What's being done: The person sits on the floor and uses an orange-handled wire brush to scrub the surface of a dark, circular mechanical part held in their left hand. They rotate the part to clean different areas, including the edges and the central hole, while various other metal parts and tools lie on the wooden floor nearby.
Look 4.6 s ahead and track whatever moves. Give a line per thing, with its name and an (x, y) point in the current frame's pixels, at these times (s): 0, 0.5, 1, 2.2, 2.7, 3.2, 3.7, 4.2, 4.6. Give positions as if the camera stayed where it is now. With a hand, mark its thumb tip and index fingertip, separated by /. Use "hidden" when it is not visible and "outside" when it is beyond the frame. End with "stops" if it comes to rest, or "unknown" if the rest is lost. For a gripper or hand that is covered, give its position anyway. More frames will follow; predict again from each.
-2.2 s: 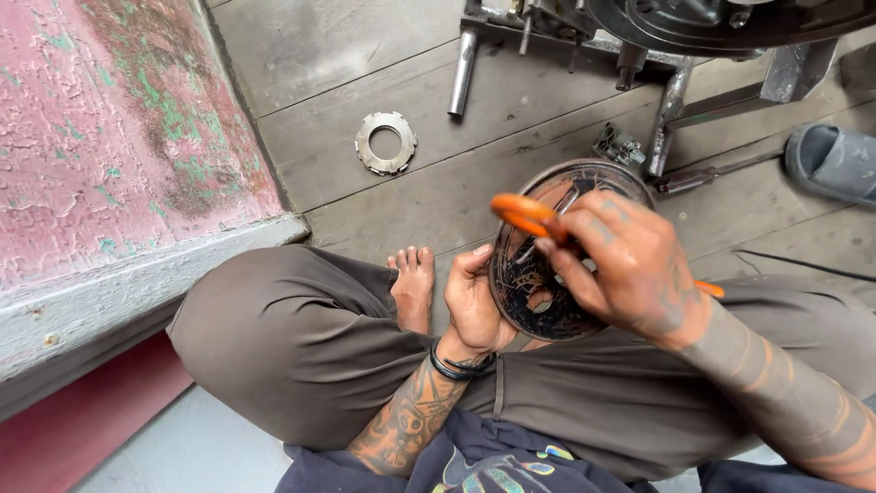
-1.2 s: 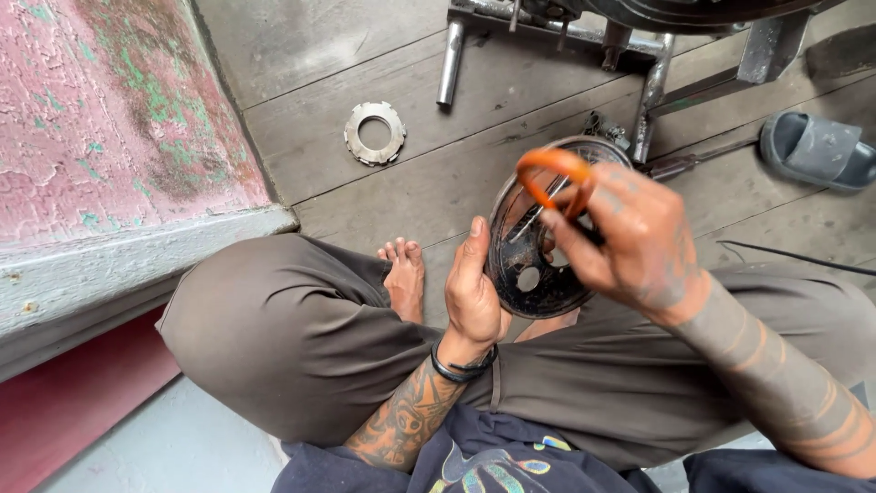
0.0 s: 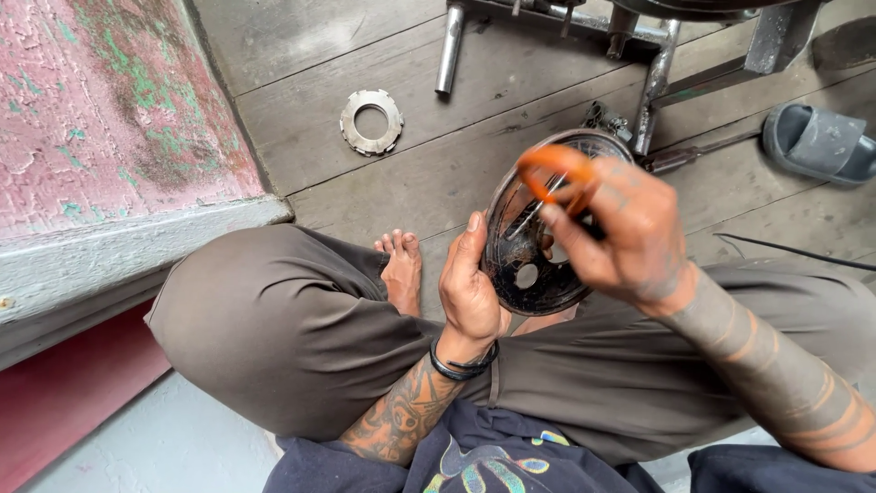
orange-handled scissor-like tool: (564, 186) (551, 215) (566, 200) (573, 198) (567, 199) (560, 217) (552, 234) (559, 219) (563, 200)
right hand: (548, 207)/(542, 168) (535, 221)/(556, 231) (547, 213)/(538, 175) (554, 213)/(563, 204) (547, 216)/(539, 179) (543, 227)/(540, 205) (540, 242)/(546, 233) (542, 229)/(545, 214) (544, 219)/(531, 178)

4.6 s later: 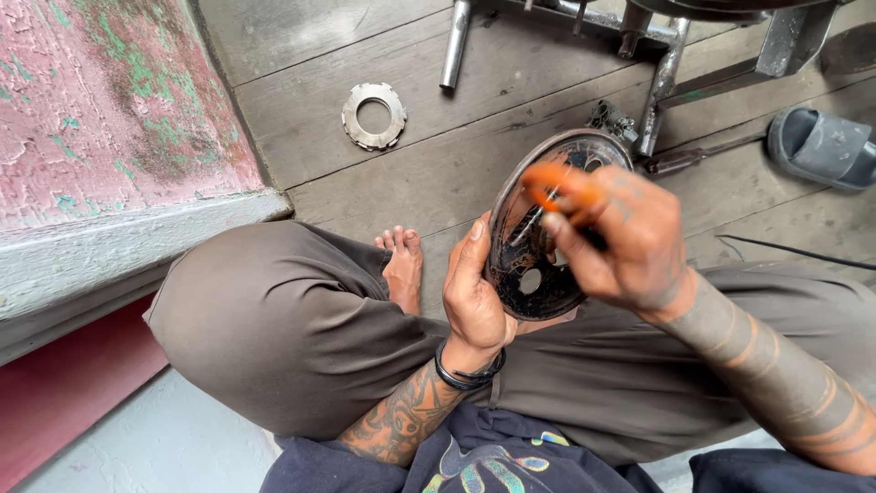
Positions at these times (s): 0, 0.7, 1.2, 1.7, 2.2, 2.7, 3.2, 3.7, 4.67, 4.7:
orange-handled scissor-like tool: (568, 196) (582, 192) (570, 198) (566, 197) (563, 201) (591, 204) (600, 210) (602, 203) (603, 195) (603, 195)
left hand: (473, 235)/(502, 208) (477, 230)/(517, 204) (472, 232)/(509, 205) (472, 236)/(499, 210) (472, 233)/(506, 203) (489, 238)/(532, 206) (493, 244)/(529, 207) (495, 238)/(533, 209) (484, 229)/(521, 189) (484, 229)/(522, 189)
right hand: (548, 215)/(536, 173) (556, 212)/(569, 208) (544, 218)/(539, 171) (545, 217)/(536, 174) (541, 220)/(534, 180) (567, 221)/(576, 202) (557, 216)/(555, 197) (555, 209)/(559, 198) (555, 210)/(573, 208) (555, 210)/(574, 207)

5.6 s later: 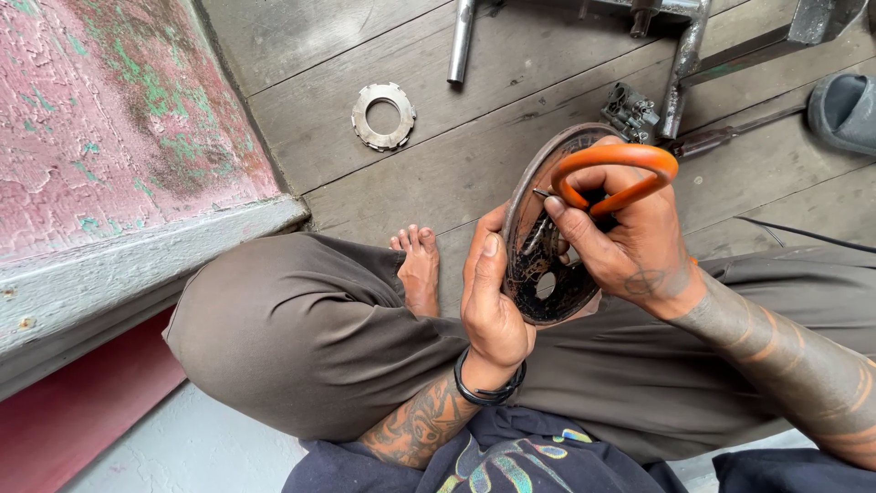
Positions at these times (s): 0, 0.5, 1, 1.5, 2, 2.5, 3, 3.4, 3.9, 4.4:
orange-handled scissor-like tool: (602, 196) (597, 201) (606, 206) (605, 204) (601, 207) (600, 208) (587, 215) stops
right hand: (558, 210)/(565, 200) (553, 208)/(556, 203) (557, 213)/(555, 199) (556, 209)/(553, 195) (553, 212)/(554, 196) (553, 208)/(555, 197) (550, 220)/(545, 208) (550, 224)/(552, 213) (552, 222)/(549, 207) (553, 221)/(555, 214)

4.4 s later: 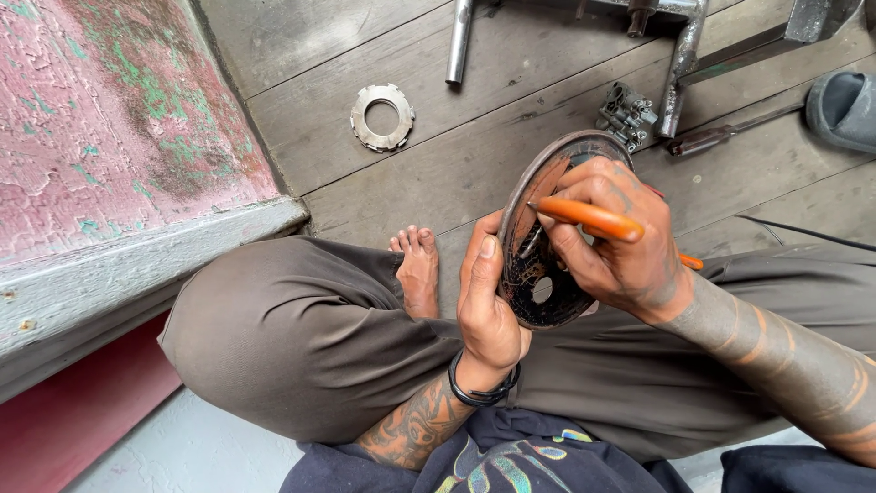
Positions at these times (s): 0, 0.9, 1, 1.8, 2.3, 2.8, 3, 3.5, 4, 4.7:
orange-handled scissor-like tool: (589, 218) (581, 240) (599, 204) (593, 213) (588, 225) (588, 234) (592, 217) (594, 226) (589, 241) (611, 198)
right hand: (549, 222)/(551, 214) (544, 235)/(547, 219) (554, 209)/(551, 197) (554, 221)/(549, 205) (552, 225)/(553, 213) (552, 233)/(551, 217) (552, 220)/(553, 212) (550, 222)/(557, 214) (549, 229)/(552, 219) (560, 195)/(566, 191)

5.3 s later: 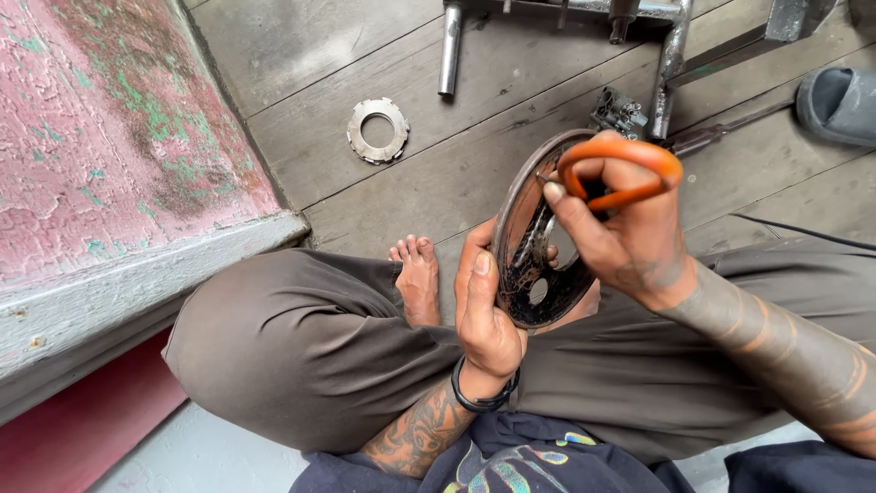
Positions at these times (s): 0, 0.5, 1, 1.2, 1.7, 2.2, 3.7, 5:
orange-handled scissor-like tool: (605, 190) (601, 200) (584, 234) (602, 198) (606, 206) (615, 204) (626, 207) (629, 215)
left hand: (481, 259)/(514, 216) (488, 265)/(513, 220) (480, 270)/(506, 220) (482, 273)/(508, 222) (480, 270)/(506, 220) (478, 267)/(502, 221) (479, 275)/(506, 227) (486, 284)/(514, 237)
right hand: (554, 191)/(567, 186) (548, 206)/(548, 198) (533, 233)/(538, 229) (549, 200)/(565, 198) (547, 204)/(555, 194) (554, 201)/(564, 189) (569, 193)/(576, 190) (557, 206)/(568, 192)

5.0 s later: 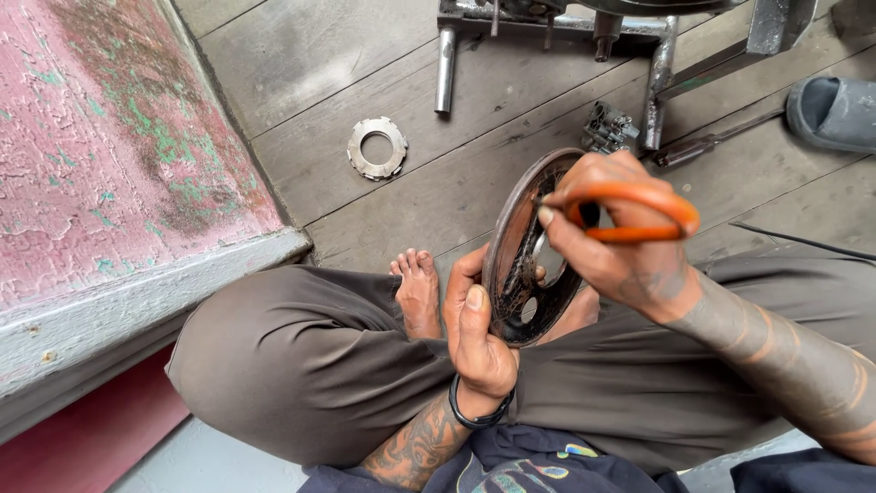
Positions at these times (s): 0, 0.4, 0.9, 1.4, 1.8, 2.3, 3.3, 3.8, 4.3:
orange-handled scissor-like tool: (612, 223) (614, 217) (612, 217) (610, 218) (611, 231) (610, 220) (588, 266) (591, 276) (590, 286)
left hand: (477, 295)/(503, 247) (477, 294)/(501, 243) (473, 289)/(499, 242) (471, 291)/(498, 241) (472, 291)/(498, 241) (470, 286)/(494, 238) (464, 275)/(496, 237) stops
right hand: (543, 216)/(552, 203) (548, 213)/(555, 198) (547, 215)/(553, 200) (552, 216)/(557, 202) (543, 229)/(548, 219) (551, 211)/(561, 209) (532, 261)/(534, 252) stops

